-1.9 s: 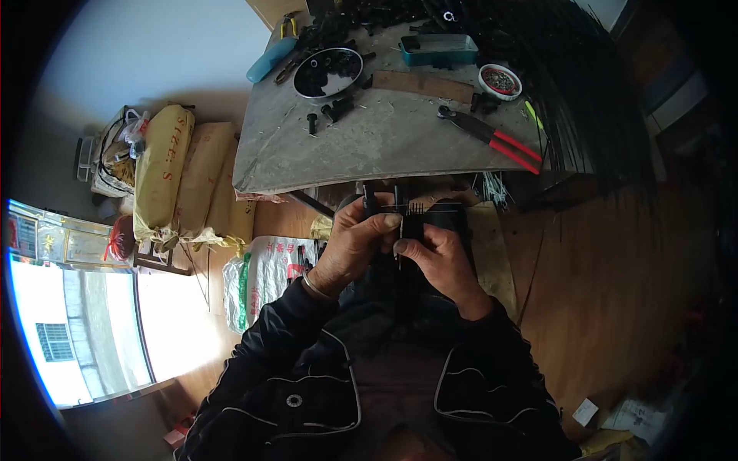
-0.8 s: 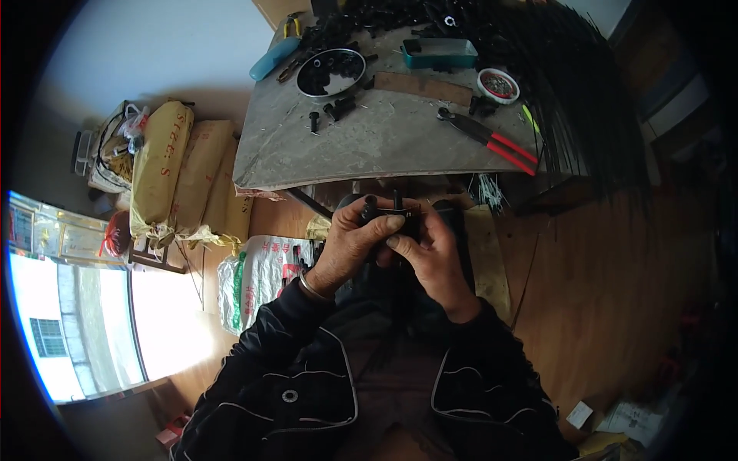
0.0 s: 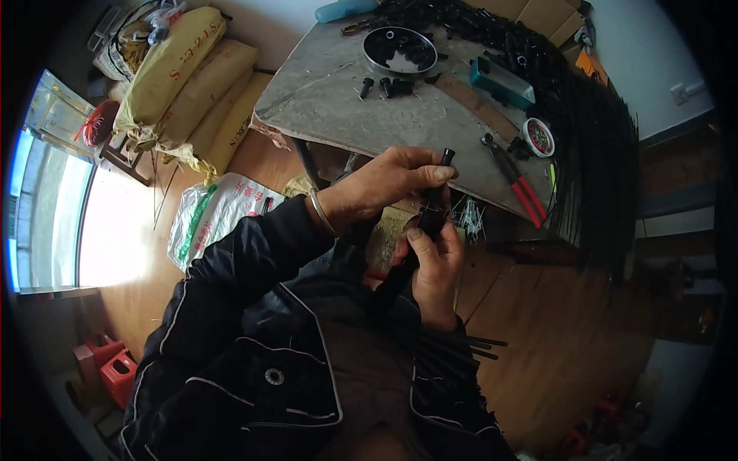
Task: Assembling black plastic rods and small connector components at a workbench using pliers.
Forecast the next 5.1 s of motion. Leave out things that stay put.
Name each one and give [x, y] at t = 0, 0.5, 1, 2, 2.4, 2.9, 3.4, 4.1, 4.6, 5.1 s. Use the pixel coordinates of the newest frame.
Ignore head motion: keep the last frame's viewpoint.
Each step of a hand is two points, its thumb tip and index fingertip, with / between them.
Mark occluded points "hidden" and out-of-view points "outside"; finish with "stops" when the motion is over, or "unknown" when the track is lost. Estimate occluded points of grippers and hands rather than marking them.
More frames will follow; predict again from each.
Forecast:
bundle of thin black rods: [399, 274] [396, 277] [396, 277] [397, 278] [399, 277] [406, 273] [405, 271] [412, 273] [414, 235] [408, 219]
black plastic tubular connector: [442, 174] [440, 173] [440, 180] [436, 181] [435, 183] [435, 183] [431, 188] [443, 191] [468, 181] [451, 174]
left hand: [448, 171]/[452, 178] [444, 175]/[454, 164] [437, 178]/[460, 165] [429, 176]/[453, 169] [430, 178]/[452, 171] [425, 223]/[426, 200] [417, 223]/[426, 200] [422, 225]/[443, 200] [447, 222]/[443, 186] [435, 204]/[437, 182]
right hand: [414, 229]/[415, 218] [415, 225]/[415, 218] [417, 224]/[417, 222] [416, 225]/[414, 218] [418, 227]/[416, 218] [422, 225]/[415, 213] [412, 235]/[409, 226] [427, 234]/[414, 216] [443, 210]/[445, 199] [428, 209]/[444, 193]

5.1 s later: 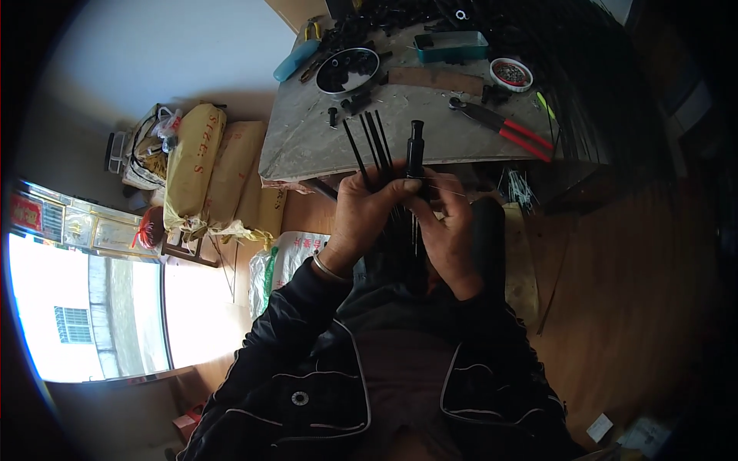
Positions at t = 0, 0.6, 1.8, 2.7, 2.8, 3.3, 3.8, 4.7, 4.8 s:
bundle of thin black rods: [394, 210] [387, 220] stops
black plastic tubular connector: [415, 152] [406, 160] [401, 165] [404, 170] stops
left hand: [411, 185]/[409, 165] [406, 196]/[402, 171] [399, 201]/[398, 177] [399, 208]/[395, 180] [397, 209]/[393, 180] [401, 202]/[400, 183] [404, 209]/[406, 188] [390, 199]/[396, 183] [391, 201]/[399, 185]
right hand: [409, 193]/[418, 172] [404, 210]/[405, 209] [402, 211]/[408, 213] [404, 215]/[412, 218] [403, 215]/[411, 218] [397, 215]/[407, 224] [400, 216]/[401, 223] [395, 218]/[411, 224] [396, 218]/[411, 225]

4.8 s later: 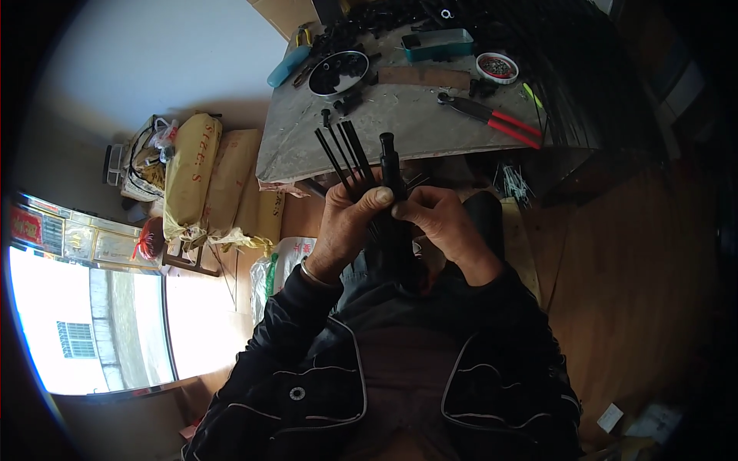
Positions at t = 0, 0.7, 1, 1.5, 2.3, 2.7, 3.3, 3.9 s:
red-handled pliers: [490, 118] [490, 118] [490, 118] [490, 118] [490, 118] [490, 118] [487, 115] [484, 184]
bundle of thin black rods: [381, 217] [386, 218] [386, 223] [390, 216] [391, 203] [398, 203] [396, 203] [384, 209]
black plastic tubular connector: [390, 164] [399, 173] [397, 178] [402, 166] [393, 150] [399, 150] [394, 150] [372, 148]
left hand: [383, 192]/[390, 177] [390, 196]/[405, 179] [389, 201]/[406, 187] [387, 185]/[415, 178] [392, 167]/[411, 169] [399, 171]/[413, 170] [393, 172]/[410, 176] [384, 175]/[394, 190]
right hand: [390, 210]/[405, 217] [395, 224]/[413, 224] [398, 219]/[408, 219] [399, 211]/[398, 184] [412, 185]/[420, 181] [429, 176]/[424, 179] [481, 126]/[493, 122] [470, 200]/[483, 200]

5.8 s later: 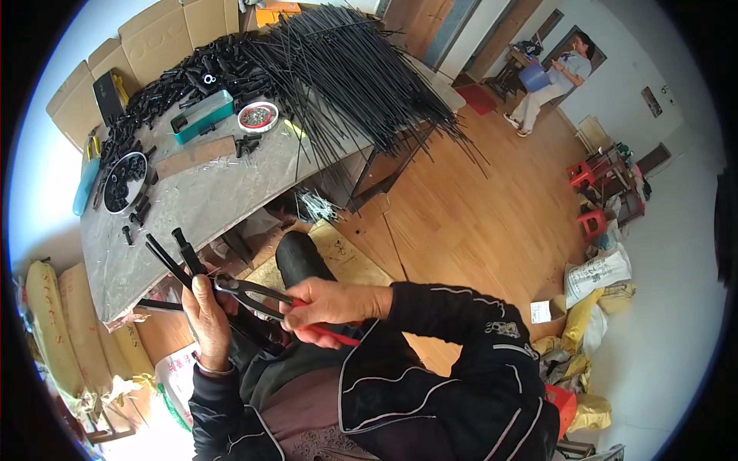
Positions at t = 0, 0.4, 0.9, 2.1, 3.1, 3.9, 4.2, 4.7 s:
red-handled pliers: [286, 309] [284, 284] [285, 306] [276, 318] [289, 283] [280, 315] [285, 303] [301, 280]
black plastic tubular connector: [188, 251] [184, 255] [195, 253] [205, 245] [202, 244] [202, 245] [204, 243] [215, 243]
left hand: [192, 273]/[209, 271] [192, 276]/[208, 272] [206, 277]/[219, 278] [206, 272]/[228, 266] [203, 270]/[229, 266] [203, 271]/[227, 269] [197, 267]/[231, 267] [216, 266]/[237, 261]
right hand: [285, 325]/[292, 328] [291, 301]/[292, 289] [307, 323]/[282, 306] [291, 306]/[300, 327] [309, 292]/[289, 266] [285, 323]/[303, 342] [292, 311]/[306, 331] [308, 296]/[322, 296]

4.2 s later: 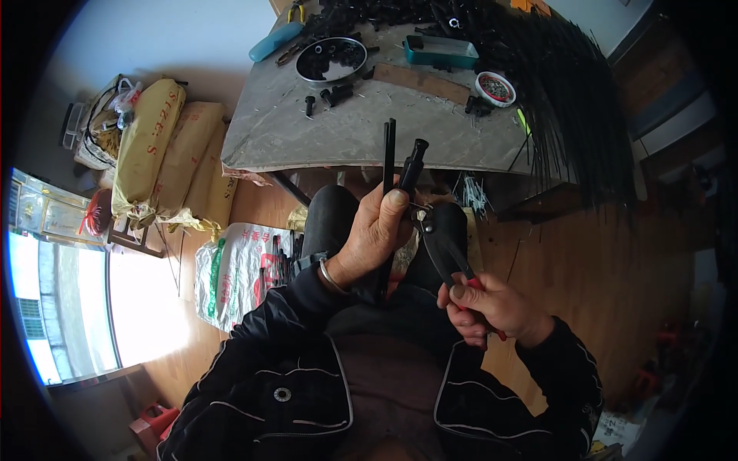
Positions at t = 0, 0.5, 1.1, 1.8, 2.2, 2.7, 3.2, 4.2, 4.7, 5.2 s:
red-handled pliers: [461, 278] [484, 265] [443, 196] [444, 186] [440, 189] [467, 214] [462, 241] [435, 272] [435, 275] [430, 260]
bundle of thin black rods: [386, 214] [401, 222] [384, 217] [387, 218] [389, 223] [372, 209] [377, 207] [376, 209] [379, 216] [373, 217]
black plastic tubular connector: [412, 168] [428, 177] [404, 167] [411, 174] [411, 178] [384, 152] [387, 154] [380, 162] [383, 166] [375, 162]
left hand: [396, 186]/[417, 206] [422, 200]/[431, 206] [391, 185]/[415, 187] [397, 195]/[416, 207] [402, 200]/[422, 199] [381, 167]/[396, 194] [394, 168]/[397, 185] [389, 174]/[394, 187] [371, 173]/[392, 190] [372, 171]/[389, 193]
right hand: [453, 285]/[444, 308] [471, 281]/[478, 288] [407, 222]/[421, 209] [402, 217]/[415, 201] [406, 216]/[416, 198] [460, 231]/[479, 210] [465, 248]/[472, 221] [432, 305]/[425, 291] [431, 285]/[422, 292] [423, 294]/[418, 262]

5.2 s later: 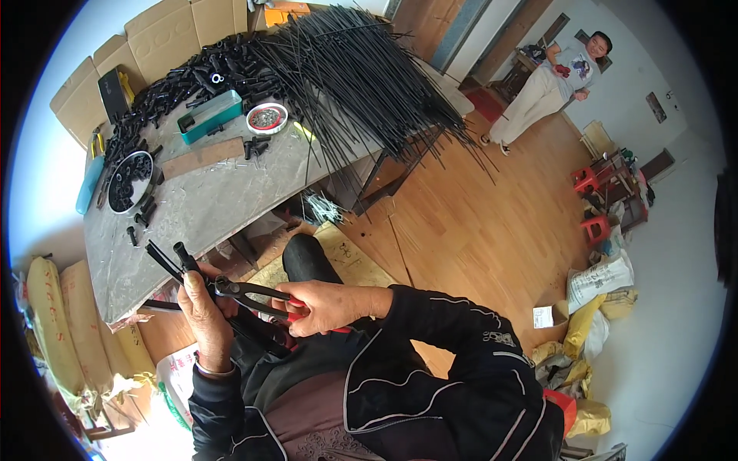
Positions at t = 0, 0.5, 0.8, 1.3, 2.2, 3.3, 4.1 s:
bundle of thin black rods: [213, 304] [217, 304] [218, 301] [224, 296] [228, 291] stops
black plastic tubular connector: [188, 262] [191, 262] [192, 259] [197, 251] [203, 246] stops
left hand: [187, 271]/[215, 276] [190, 270]/[217, 275] [192, 266]/[218, 271] [197, 260]/[223, 266] [204, 256]/[227, 264] stops
right hand: [296, 336]/[278, 312] [292, 329]/[280, 307] [291, 330]/[280, 306] [290, 326]/[282, 305] [291, 327]/[284, 305] [289, 328]/[283, 307] [279, 329]/[284, 310]

